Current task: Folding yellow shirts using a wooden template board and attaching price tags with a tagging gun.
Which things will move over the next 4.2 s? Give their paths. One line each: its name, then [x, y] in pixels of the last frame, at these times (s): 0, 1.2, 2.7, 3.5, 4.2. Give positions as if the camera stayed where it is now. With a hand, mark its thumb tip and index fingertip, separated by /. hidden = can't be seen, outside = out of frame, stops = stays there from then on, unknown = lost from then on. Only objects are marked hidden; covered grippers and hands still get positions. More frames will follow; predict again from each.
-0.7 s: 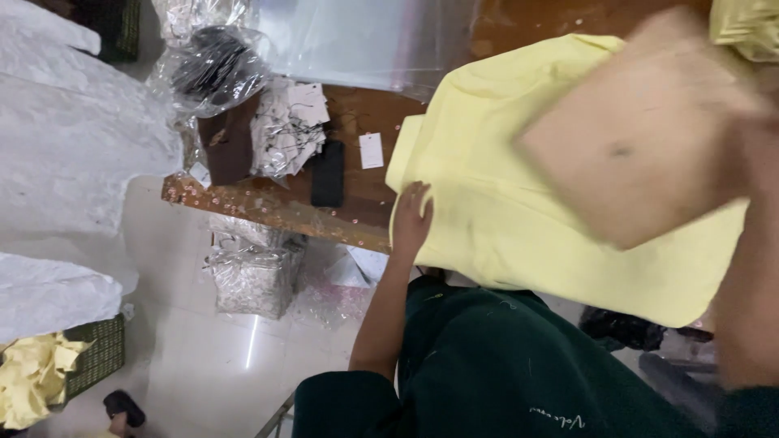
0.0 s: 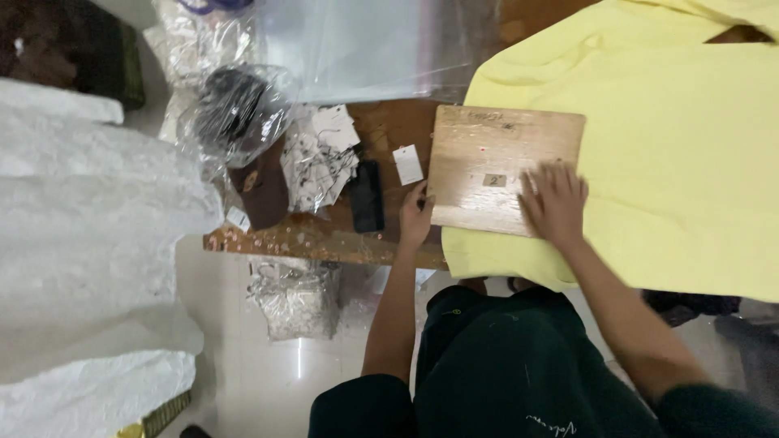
yellow long-sleeved shirt: [645, 158] [676, 219] [678, 143] [747, 129] [719, 149]
left hand: [432, 197]/[426, 182] [498, 301]/[484, 290] [491, 252]/[476, 258] [549, 211]/[549, 194] [519, 221]/[525, 197]
right hand: [527, 192]/[532, 171] [680, 306]/[640, 279] [741, 241]/[768, 241] outside outside

